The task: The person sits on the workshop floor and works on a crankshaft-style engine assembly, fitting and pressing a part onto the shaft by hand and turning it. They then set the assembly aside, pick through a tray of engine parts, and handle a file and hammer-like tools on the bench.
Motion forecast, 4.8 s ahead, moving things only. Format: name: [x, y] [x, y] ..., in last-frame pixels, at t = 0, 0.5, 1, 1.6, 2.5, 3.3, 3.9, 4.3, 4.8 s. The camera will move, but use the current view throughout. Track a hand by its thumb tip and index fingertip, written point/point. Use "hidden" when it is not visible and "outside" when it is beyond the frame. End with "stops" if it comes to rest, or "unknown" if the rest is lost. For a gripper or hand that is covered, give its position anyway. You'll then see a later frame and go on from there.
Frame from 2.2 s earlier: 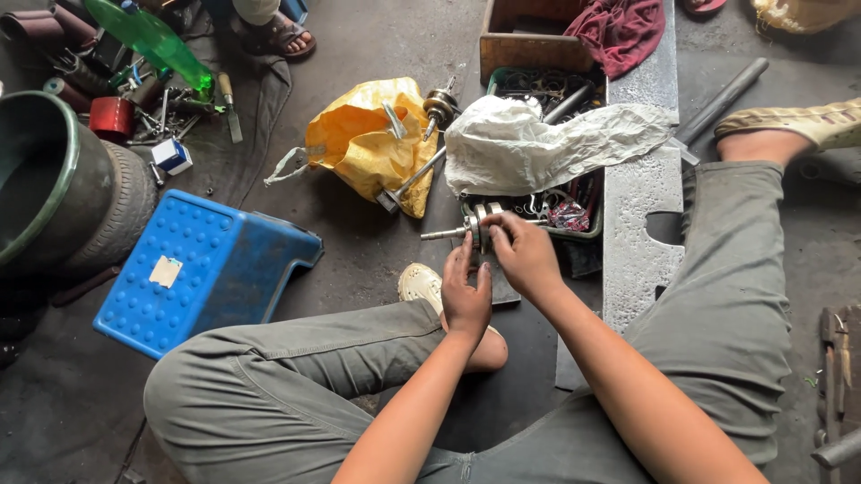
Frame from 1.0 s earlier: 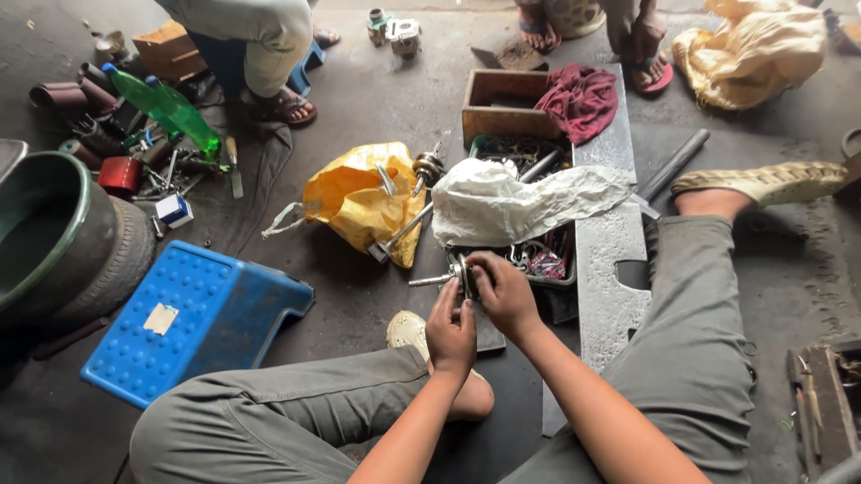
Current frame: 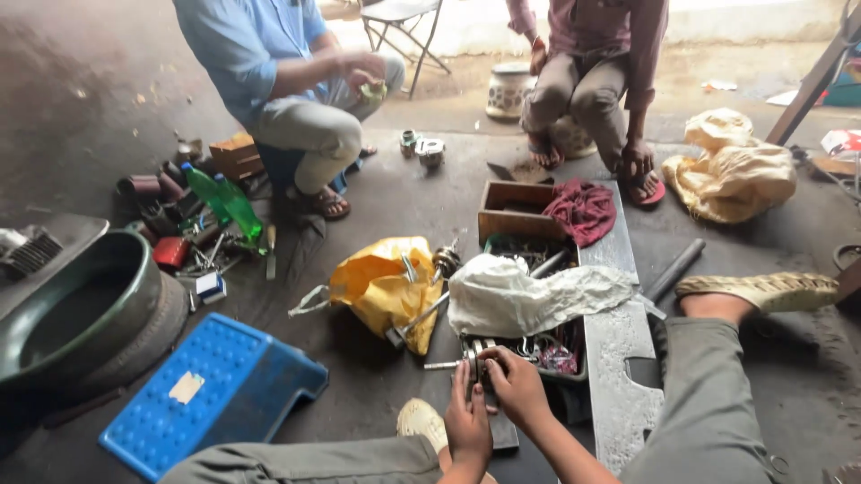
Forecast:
right hand: [489, 362]/[484, 358] [488, 370]/[483, 363] [495, 365]/[485, 366] [499, 366]/[500, 351] [507, 467]/[502, 462] [499, 366]/[494, 359] [495, 347]/[489, 345] [493, 353]/[489, 351] [496, 361]/[489, 355]

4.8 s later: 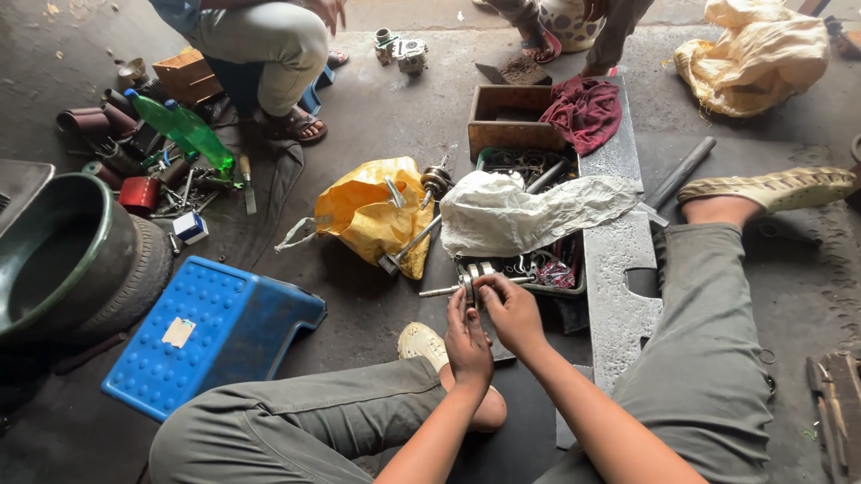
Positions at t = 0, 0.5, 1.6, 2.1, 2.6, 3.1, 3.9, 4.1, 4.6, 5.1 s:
left hand: [472, 308]/[463, 288] [470, 308]/[463, 289] [484, 312]/[462, 286] [502, 332]/[470, 289] [497, 322]/[467, 291] [479, 310]/[460, 288] [480, 314]/[462, 292] [477, 312]/[460, 289] [470, 317]/[452, 297] [476, 312]/[456, 289]

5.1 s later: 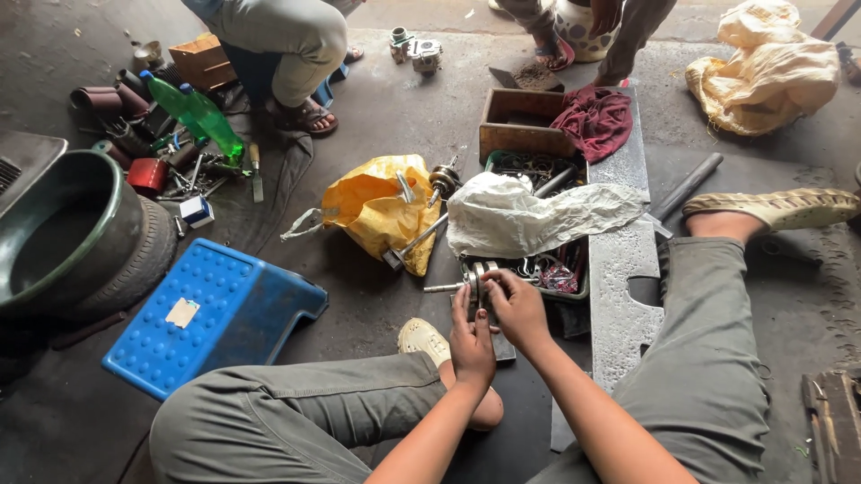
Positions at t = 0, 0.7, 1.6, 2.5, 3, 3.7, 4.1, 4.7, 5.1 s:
left hand: [483, 309]/[463, 285] [476, 307]/[460, 285] [474, 304]/[464, 284] [473, 305]/[462, 285] [475, 306]/[464, 286] [478, 307]/[462, 283] [483, 314]/[468, 274] [492, 325]/[472, 286] [486, 324]/[459, 288]

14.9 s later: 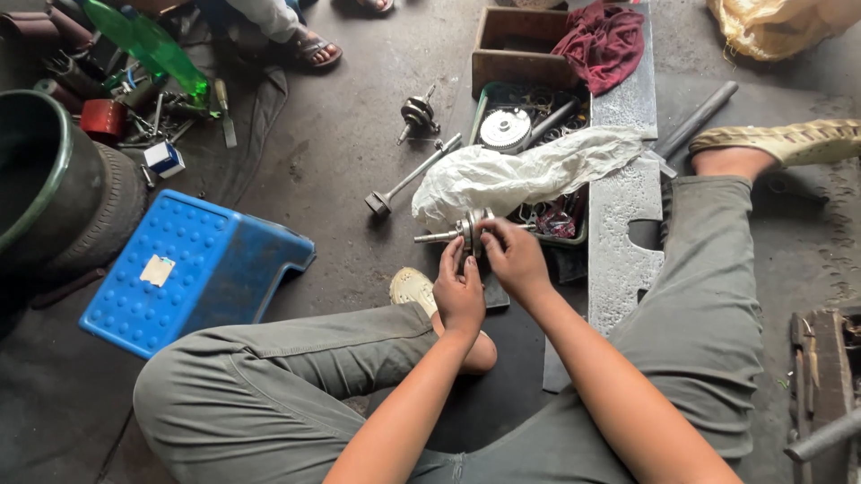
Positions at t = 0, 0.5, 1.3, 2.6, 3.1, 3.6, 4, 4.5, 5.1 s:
steel crankshaft assembly: [474, 233] [474, 234] [472, 236] [484, 237] [497, 237] [617, 200] [622, 214] [608, 228] [616, 215]
left hand: [471, 259]/[460, 240] [472, 262]/[461, 243] [471, 262]/[460, 242] [438, 255]/[430, 227] [437, 235]/[437, 259] [546, 193]/[537, 180] [571, 227]/[558, 214] [586, 241]/[591, 217] [597, 227]/[607, 200]
right hand: [485, 235]/[480, 225] [486, 230]/[481, 220] [485, 236]/[480, 228] [528, 213]/[530, 198] [539, 214]/[537, 230] [681, 196]/[670, 200] [677, 206]/[664, 221] [656, 220]/[648, 234] [640, 220]/[644, 210]

